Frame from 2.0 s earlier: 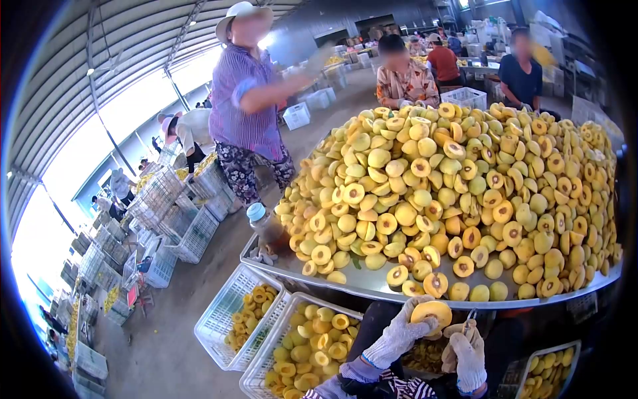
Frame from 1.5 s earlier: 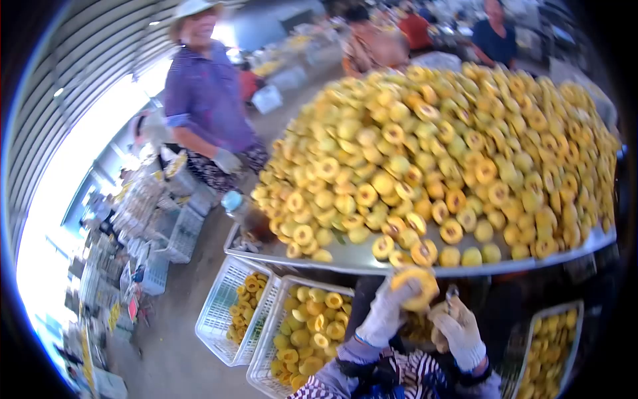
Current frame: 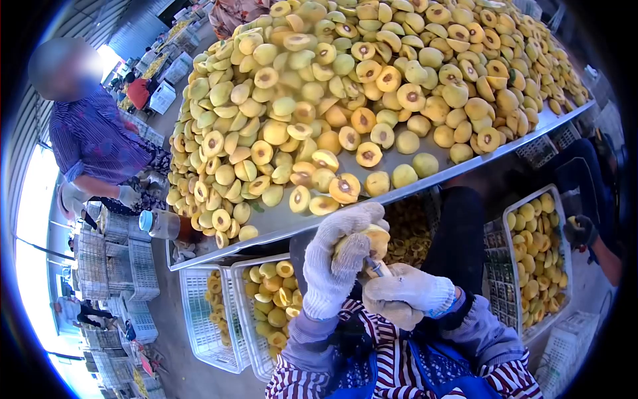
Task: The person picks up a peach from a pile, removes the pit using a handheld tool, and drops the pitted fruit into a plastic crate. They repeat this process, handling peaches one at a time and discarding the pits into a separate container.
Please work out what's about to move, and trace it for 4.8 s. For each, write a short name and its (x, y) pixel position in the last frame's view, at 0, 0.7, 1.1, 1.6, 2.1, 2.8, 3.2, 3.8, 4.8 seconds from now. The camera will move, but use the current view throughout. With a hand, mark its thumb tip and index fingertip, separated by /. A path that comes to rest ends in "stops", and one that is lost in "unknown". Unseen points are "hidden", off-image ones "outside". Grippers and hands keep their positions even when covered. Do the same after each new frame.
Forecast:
metal pitting tool: (378, 267) (383, 260) (387, 258) (389, 255) (361, 259) (368, 260) (367, 256) (379, 262) (379, 276)
yellow peach half: (367, 242) (377, 233) (388, 241) (354, 233) hidden hidden hidden hidden hidden
yellow peach half: (299, 199) (299, 199) (299, 199) (299, 199) (299, 199) (324, 219) (347, 241) (372, 232) hidden
peach pit with yellow flesh: hidden hidden hidden (389, 242) (362, 247) (347, 252) hidden hidden hidden
left hand: (361, 239)/(361, 214) (385, 224)/(375, 206) (360, 217)/(390, 215) (327, 213)/(347, 205) (290, 209)/(277, 209) (330, 213)/(315, 198) (319, 222)/(343, 213) (353, 217)/(361, 206) (286, 239)/(279, 233)
right hand: (365, 289)/(375, 305) (372, 277)/(376, 300) (381, 279)/(386, 306) (387, 282)/(391, 300) (354, 279)/(361, 281) (361, 271)/(375, 259) (355, 271)/(373, 262) (360, 273)/(366, 283) (372, 300)/(378, 304)

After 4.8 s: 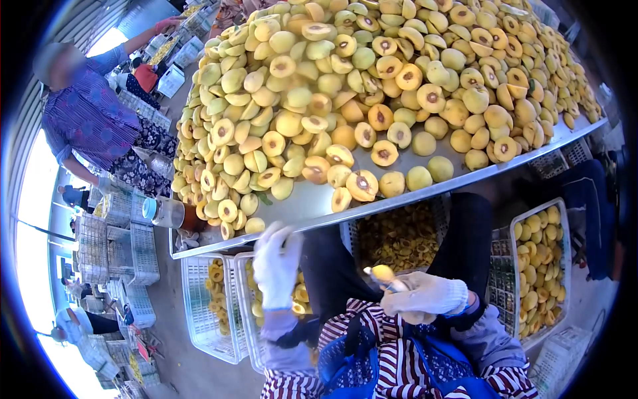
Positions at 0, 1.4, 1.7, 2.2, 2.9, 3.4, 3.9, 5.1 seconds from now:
metal pitting tool: (392, 283) (388, 274) (387, 289) (382, 287) (398, 256) (386, 251) (395, 255) (404, 264)
yellow peach half: (341, 199) (386, 249) (394, 263) hidden hidden hidden hidden hidden
yellow peach half: (339, 176) (339, 176) (339, 176) (339, 176) (337, 186) (367, 229) (391, 227) (407, 251)
left hand: (297, 237)/(290, 231) (362, 229)/(390, 221) (370, 234)/(405, 233) (310, 230)/(297, 220) (332, 173)/(333, 167) (334, 213)/(364, 196) (372, 223)/(378, 195) (386, 233)/(418, 221)
right hand: (383, 307)/(388, 310) (374, 288)/(378, 294) (383, 314)/(388, 325) (380, 313)/(381, 312) (385, 278)/(388, 284) (372, 267)/(372, 256) (380, 272)/(386, 280) (395, 289)/(401, 311)

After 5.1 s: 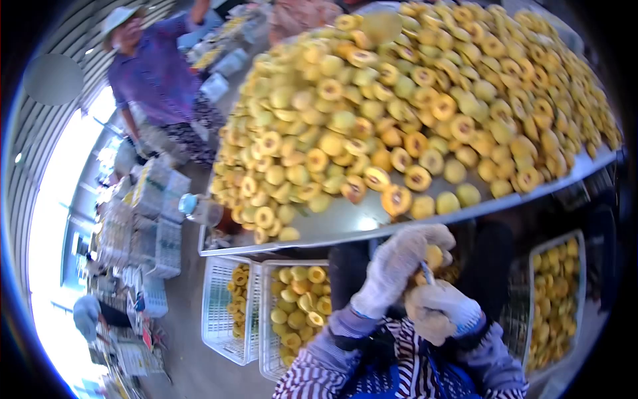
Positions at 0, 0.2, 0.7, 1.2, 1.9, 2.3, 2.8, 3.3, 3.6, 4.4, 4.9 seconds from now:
metal pitting tool: (427, 273) (429, 282) (435, 279) (432, 278) (421, 283) (430, 272) (438, 255) (435, 246) (415, 247) (400, 270) (412, 273)
yellow peach half: (431, 257) (437, 260) (447, 260) (440, 260) hidden hidden hidden hidden hidden hidden hidden
large yellow peach half: (396, 199) (396, 199) (396, 199) (396, 199) (396, 199) (402, 195) (387, 240) (409, 247) (393, 240) (391, 245) (402, 245)
peach pit with yellow flesh: hidden hidden hidden hidden (413, 269) (424, 259) hidden hidden hidden hidden hidden
left hand: (415, 239)/(442, 235) (437, 261)/(443, 240) (436, 245)/(458, 245) (417, 234)/(450, 237) (359, 239)/(352, 233) (408, 191)/(391, 189) (398, 240)/(392, 223) (418, 249)/(399, 224) (406, 243)/(387, 221) (368, 238)/(385, 223) (413, 238)/(409, 223)
right hand: (416, 295)/(419, 317) (417, 299)/(422, 321) (428, 298)/(430, 320) (423, 299)/(433, 320) (409, 298)/(413, 309) (419, 284)/(425, 297) (422, 273)/(426, 265) (423, 253)/(436, 236) (402, 262)/(409, 243) (384, 286)/(391, 278) (394, 293)/(401, 307)

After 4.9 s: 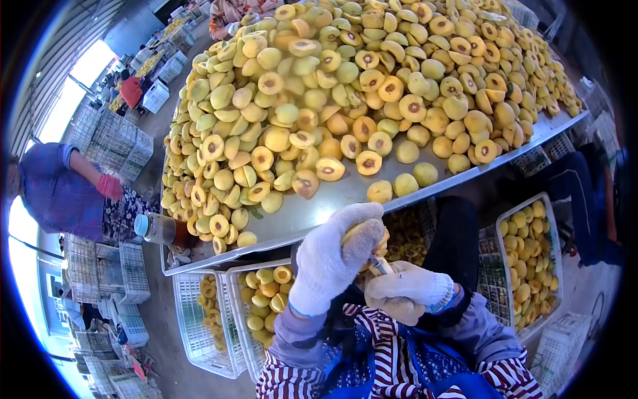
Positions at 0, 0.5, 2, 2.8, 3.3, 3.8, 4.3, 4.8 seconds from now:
metal pitting tool: (381, 265) (383, 271) (373, 248) (374, 244) (400, 250) (403, 253) (412, 257) (402, 264)
reddish yellow peach half: (305, 184) (305, 184) (317, 184) (364, 231) (395, 226) (398, 232) (400, 237) (398, 245)
left hand: (377, 231)/(368, 215) (386, 242)/(380, 216) (322, 188)/(307, 177) (346, 220)/(348, 200) (399, 235)/(402, 204) (402, 226)/(400, 205) (404, 242)/(397, 216) (398, 229)/(392, 211)
right hand: (367, 289)/(377, 301) (375, 287)/(380, 305) (365, 267)/(371, 278) (363, 260)/(360, 262) (387, 271)/(390, 283) (387, 273)/(394, 288) (406, 277)/(408, 296) (393, 284)/(387, 291)

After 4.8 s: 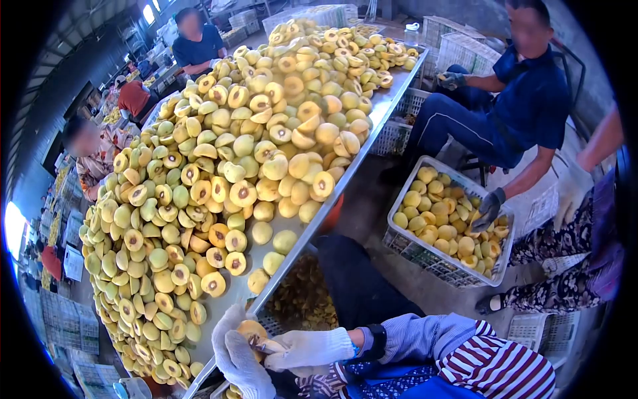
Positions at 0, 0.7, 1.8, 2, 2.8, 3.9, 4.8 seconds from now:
metal pitting tool: (269, 346) (282, 340) (284, 345) (290, 344) (272, 321) (269, 355) (281, 351)
reddish yellow peach half: (251, 337) hidden (255, 340) (245, 344) (254, 340) (237, 350) (255, 343)
left hand: (227, 333)/(231, 315) (253, 330)/(243, 312) (228, 333)/(248, 314) (217, 336)/(234, 319) (253, 342)/(245, 330) (225, 362)/(220, 336) (261, 335)/(254, 319)
right hand: (268, 365)/(274, 369) (276, 359)/(288, 363) (278, 360)/(285, 359) (284, 357)/(290, 347) (269, 340)/(268, 322) (264, 372)/(268, 367) (281, 369)/(292, 377)

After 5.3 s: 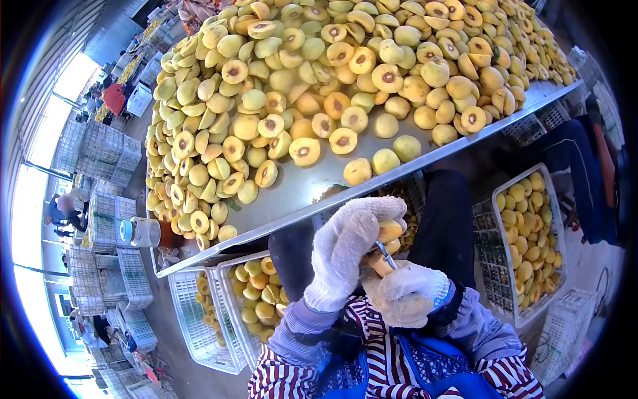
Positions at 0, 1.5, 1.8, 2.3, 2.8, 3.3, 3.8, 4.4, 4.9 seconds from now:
metal pitting tool: (383, 258) (331, 278) (328, 275) (350, 249) (366, 203) (372, 195) (342, 202) (328, 234) (317, 261)
yellow peach half: (266, 174) (266, 174) (266, 174) (262, 169) (320, 219) (331, 226) (307, 220) (282, 277) (280, 249)
left hand: (369, 225)/(391, 212) (291, 339)/(280, 336) (251, 299)/(246, 292) (279, 174)/(265, 165) (321, 236)/(314, 197) (337, 248)/(308, 201) (301, 234)/(290, 207) (265, 297)/(272, 245) (231, 248)/(259, 219)
right hand: (385, 281)/(378, 297) (330, 305)/(338, 310) (323, 299)/(331, 306) (338, 270)/(348, 277) (359, 215)/(353, 219) (360, 219)/(356, 199) (338, 222)/(338, 208) (337, 243)/(338, 241) (306, 284)/(319, 273)

